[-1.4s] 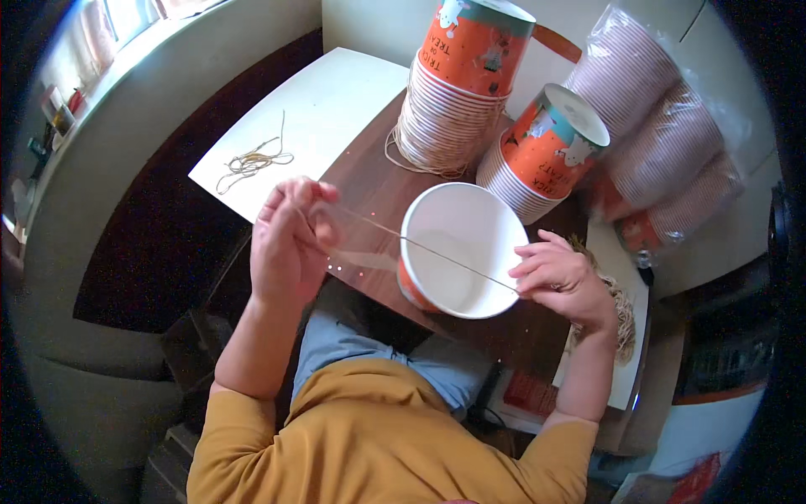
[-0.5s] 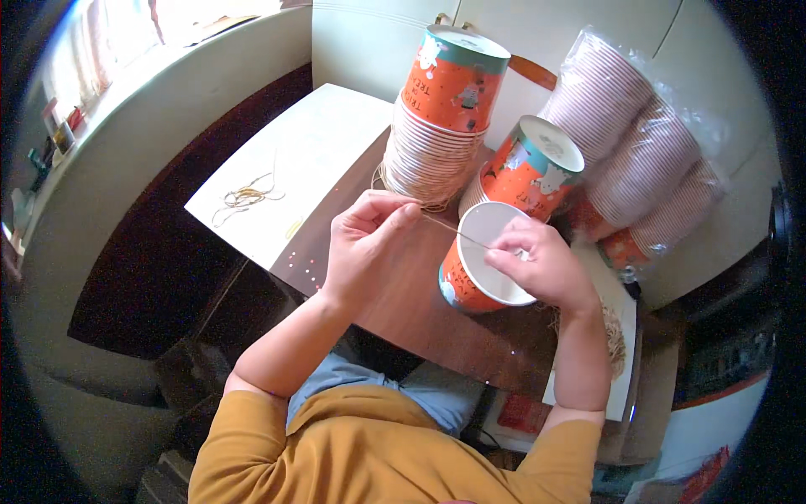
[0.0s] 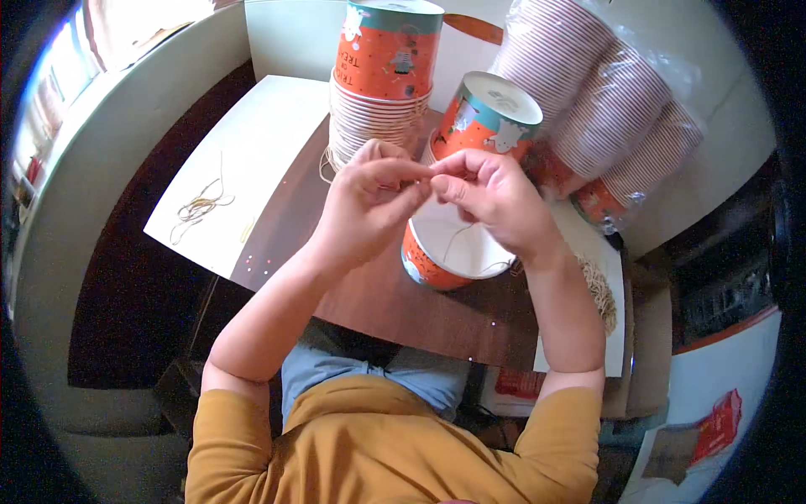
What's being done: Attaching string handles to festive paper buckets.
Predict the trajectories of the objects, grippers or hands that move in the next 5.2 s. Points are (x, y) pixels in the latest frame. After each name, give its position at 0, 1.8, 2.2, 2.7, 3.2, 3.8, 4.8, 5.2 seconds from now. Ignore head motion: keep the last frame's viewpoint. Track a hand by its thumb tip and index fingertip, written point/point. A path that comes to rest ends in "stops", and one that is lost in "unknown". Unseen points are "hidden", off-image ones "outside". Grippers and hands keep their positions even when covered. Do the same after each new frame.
orange paper bucket with white inside: (456, 242) (470, 282) (471, 285) (441, 278) (456, 320) (455, 278) (441, 307) (420, 265)
twine handle string: (453, 236) (416, 253) (413, 256) (413, 321) (391, 333) (499, 286) (431, 313) (389, 314)
left hand: (424, 189)/(422, 170) (403, 257)/(412, 244) (405, 259)/(408, 252) (366, 301)/(371, 306) (388, 315)/(396, 325) (378, 310)/(397, 307) (379, 355)/(385, 345) (362, 329)/(362, 322)
right hand: (432, 181)/(429, 182) (423, 250)/(423, 257) (420, 263)/(419, 262) (445, 353)/(456, 314) (376, 316)/(383, 302) (408, 336)/(408, 312) (409, 379)/(404, 368) (392, 345)/(392, 334)

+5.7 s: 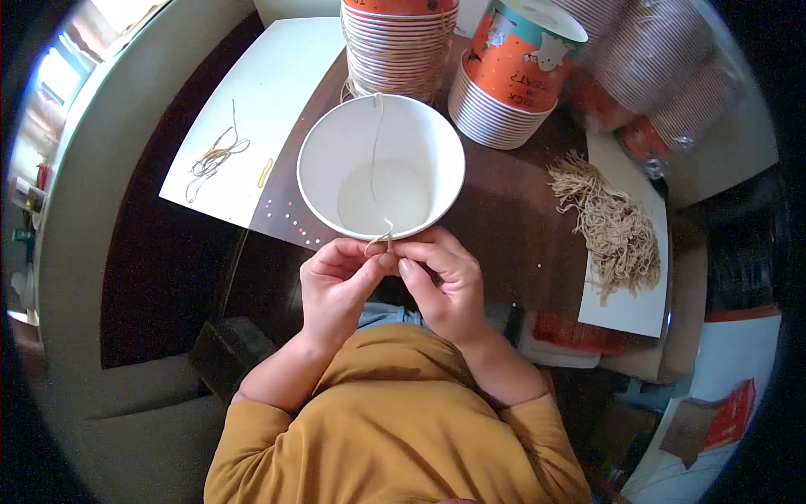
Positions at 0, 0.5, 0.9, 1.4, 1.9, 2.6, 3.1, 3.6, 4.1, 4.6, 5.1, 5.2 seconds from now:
orange paper bucket with white inside: (380, 168) (358, 171) (357, 171) (355, 173) (355, 174) (337, 174) (326, 177) (322, 176) stops
twine handle string: (374, 186) (358, 189) (359, 190) (355, 192) (355, 194) (340, 192) (323, 193) stops
left hand: (380, 259)/(378, 251) (369, 259)/(361, 253) (368, 258)/(360, 259) (359, 264)/(353, 257) (360, 266)/(354, 259) (351, 263)/(342, 257) (350, 266)/(340, 259) (341, 265)/(331, 259) (339, 267)/(330, 258) stops
right hand: (401, 262)/(394, 251) (388, 254)/(388, 249) (391, 254)/(383, 250) (384, 251)/(375, 245) (386, 262)/(388, 253) (368, 260)/(362, 253) (360, 267)/(352, 253) (362, 256)/(355, 254) (360, 263)/(355, 243) (356, 265)/(356, 247) (357, 261)/(356, 247) (353, 262)/(349, 248)

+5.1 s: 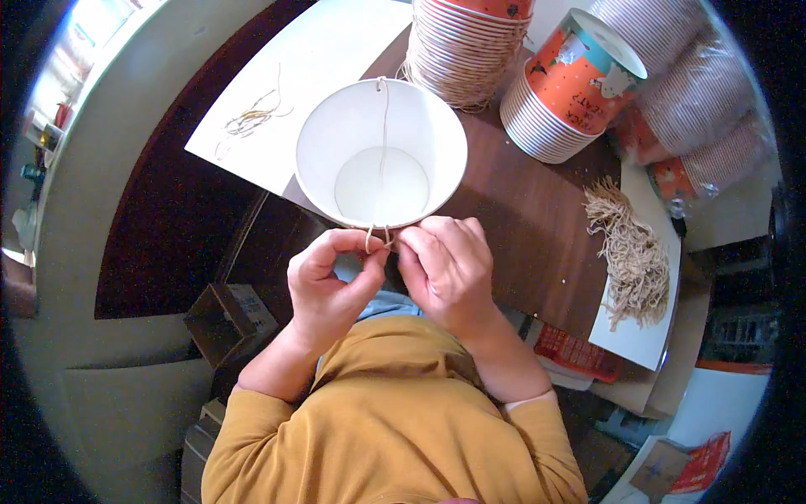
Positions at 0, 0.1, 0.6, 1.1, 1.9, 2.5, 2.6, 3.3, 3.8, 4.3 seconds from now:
right hand: (401, 248)/(406, 234) (397, 249)/(399, 234) (384, 254)/(380, 240) (385, 236)/(374, 233) (397, 232)/(381, 228) (392, 235)/(388, 229) (386, 237)/(383, 230) (390, 239)/(379, 234) (387, 243)/(376, 235) (382, 254)/(383, 248)

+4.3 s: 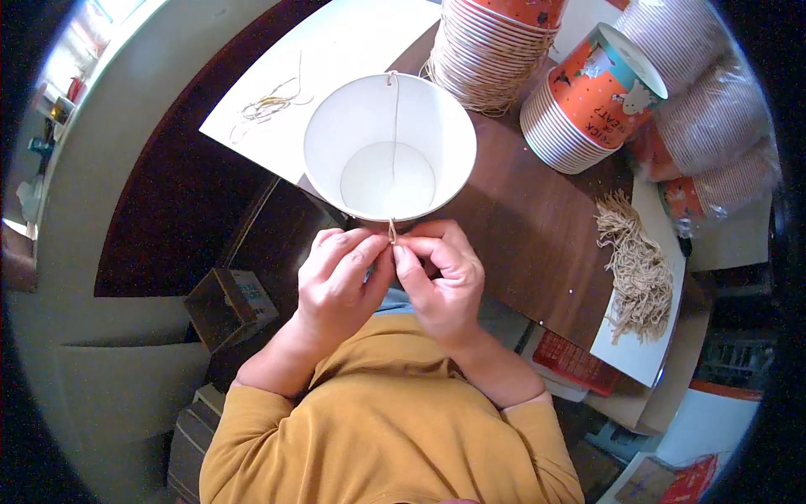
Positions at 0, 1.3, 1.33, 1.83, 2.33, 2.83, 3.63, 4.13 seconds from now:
orange paper bucket with white inside: (389, 147) (357, 151) (357, 151) (358, 149) (357, 149) (352, 141) (392, 137) (428, 124)
twine handle string: (394, 161) (365, 182) (365, 182) (363, 175) (350, 170) (355, 156) (345, 128) (369, 107)
left hand: (383, 249)/(383, 240) (373, 258)/(372, 261) (373, 257)/(372, 261) (377, 258)/(379, 265) (372, 252)/(371, 259) (384, 235)/(374, 236) (305, 108)/(320, 118) (244, 123)/(287, 118)
right hand: (397, 251)/(398, 244) (405, 209)/(389, 212) (405, 209)/(389, 213) (402, 212)/(401, 206) (399, 262)/(392, 249) (387, 253)/(395, 240) (420, 231)/(428, 174) (466, 214)/(464, 194)

